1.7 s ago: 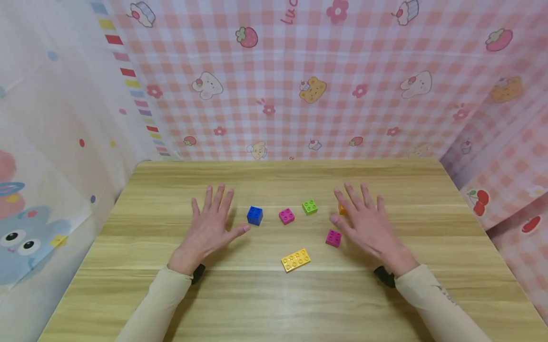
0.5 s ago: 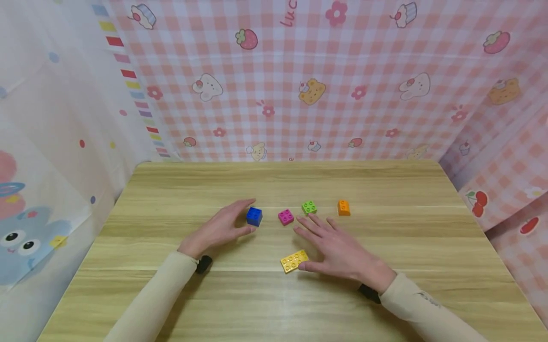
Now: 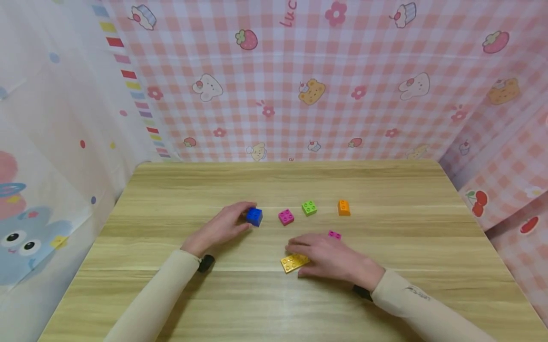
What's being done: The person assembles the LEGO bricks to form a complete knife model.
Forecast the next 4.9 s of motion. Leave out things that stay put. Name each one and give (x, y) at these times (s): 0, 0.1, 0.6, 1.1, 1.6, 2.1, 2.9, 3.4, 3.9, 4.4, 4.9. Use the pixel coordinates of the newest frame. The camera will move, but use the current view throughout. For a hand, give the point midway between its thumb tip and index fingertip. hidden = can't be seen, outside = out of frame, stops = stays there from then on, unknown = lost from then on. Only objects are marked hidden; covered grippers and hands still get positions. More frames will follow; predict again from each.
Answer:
blue square brick: (254, 217) (254, 216) (254, 219) (260, 225) (271, 233) (282, 241) (291, 249) (290, 256) stops
long yellow brick plate: (295, 261) (294, 261) (298, 259) (305, 245) (307, 235) (309, 231) (312, 228) (311, 230) (302, 237) (295, 244) (291, 245)
left hand: (254, 212) (254, 213) (254, 217) (259, 222) (269, 230) (280, 239) (288, 247) (287, 244) (282, 240) (274, 237) (279, 240)
right hand: (289, 257) (290, 258) (296, 255) (302, 244) (304, 235) (305, 230) (308, 227) (307, 229) (299, 237) (292, 242) (289, 243)

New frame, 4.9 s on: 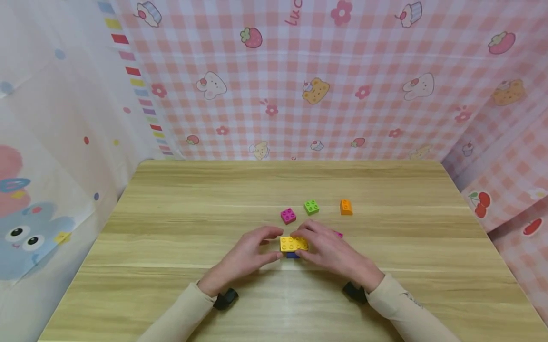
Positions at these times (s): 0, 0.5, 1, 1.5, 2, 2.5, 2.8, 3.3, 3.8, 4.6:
magenta square brick: (289, 216) (289, 216) (289, 216) (289, 216) (289, 216) (289, 216) (288, 216) (291, 213) (295, 218) (299, 227)
right hand: (292, 242) (291, 243) (292, 244) (295, 232) (291, 212) (283, 211) (283, 214) (287, 213) (292, 216) (294, 225)

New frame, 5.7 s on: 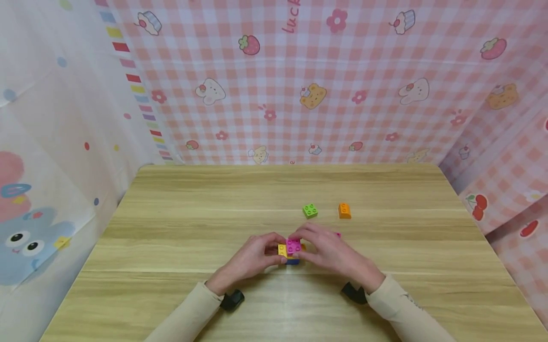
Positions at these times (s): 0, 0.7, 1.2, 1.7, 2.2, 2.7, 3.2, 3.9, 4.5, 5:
magenta square brick: (337, 236) (337, 236) (337, 236) (337, 236) (337, 236) (335, 238) (331, 234) (323, 232) (312, 232) (303, 235)
right hand: (290, 245) (289, 246) (289, 244) (310, 233) (325, 234) (329, 235) (327, 231) (318, 230) (307, 229) (299, 231)

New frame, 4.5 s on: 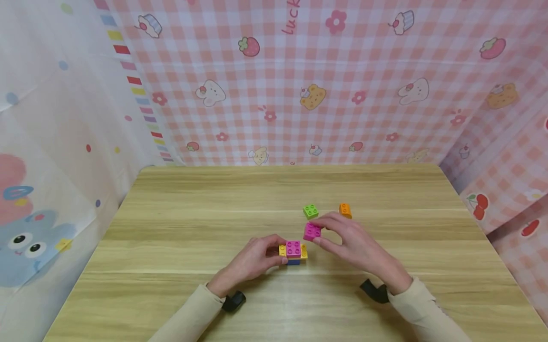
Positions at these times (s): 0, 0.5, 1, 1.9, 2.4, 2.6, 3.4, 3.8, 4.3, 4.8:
magenta square brick: (313, 232) (303, 235) (297, 237) (293, 246) (294, 246) (294, 246) stops
left hand: (287, 250) (287, 251) (286, 251) (286, 250) (286, 251) (286, 251) (287, 245) (290, 241) stops
right hand: (308, 230) (299, 232) (294, 235) (291, 243) (290, 244) (290, 245) (298, 234) (308, 209) (304, 206) (306, 212)

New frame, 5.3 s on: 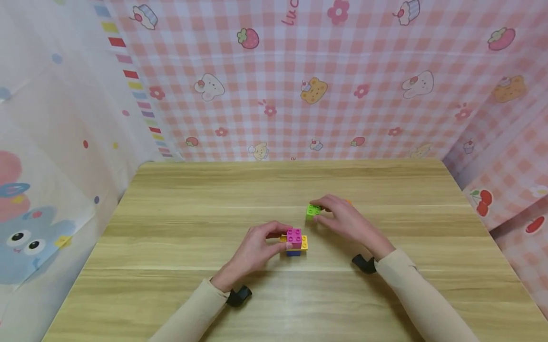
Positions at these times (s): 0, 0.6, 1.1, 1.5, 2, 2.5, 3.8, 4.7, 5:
lime green square brick: (313, 212) (312, 213) (307, 216) (301, 222) (297, 228) (295, 233) stops
right hand: (309, 209) (307, 212) (303, 216) (298, 220) (294, 226) (292, 231) (292, 231) (338, 200) (339, 202)

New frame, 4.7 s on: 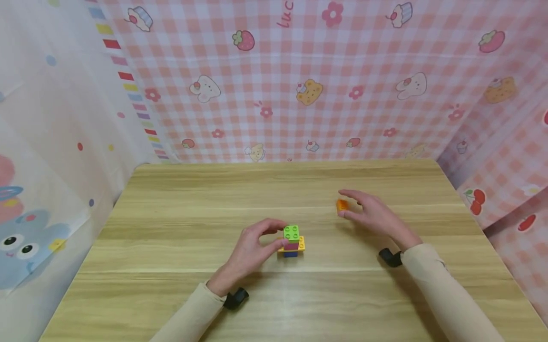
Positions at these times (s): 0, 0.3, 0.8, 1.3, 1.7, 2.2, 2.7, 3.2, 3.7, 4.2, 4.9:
orange sloped brick: (342, 207) (342, 207) (341, 207) (338, 204) (334, 203) (322, 209) (307, 218) (298, 222) (291, 225) (288, 228) (288, 229)
right hand: (335, 200) (336, 203) (336, 202) (335, 201) (331, 201) (320, 208) (306, 216) (297, 220) (289, 223) (286, 225) (286, 227)

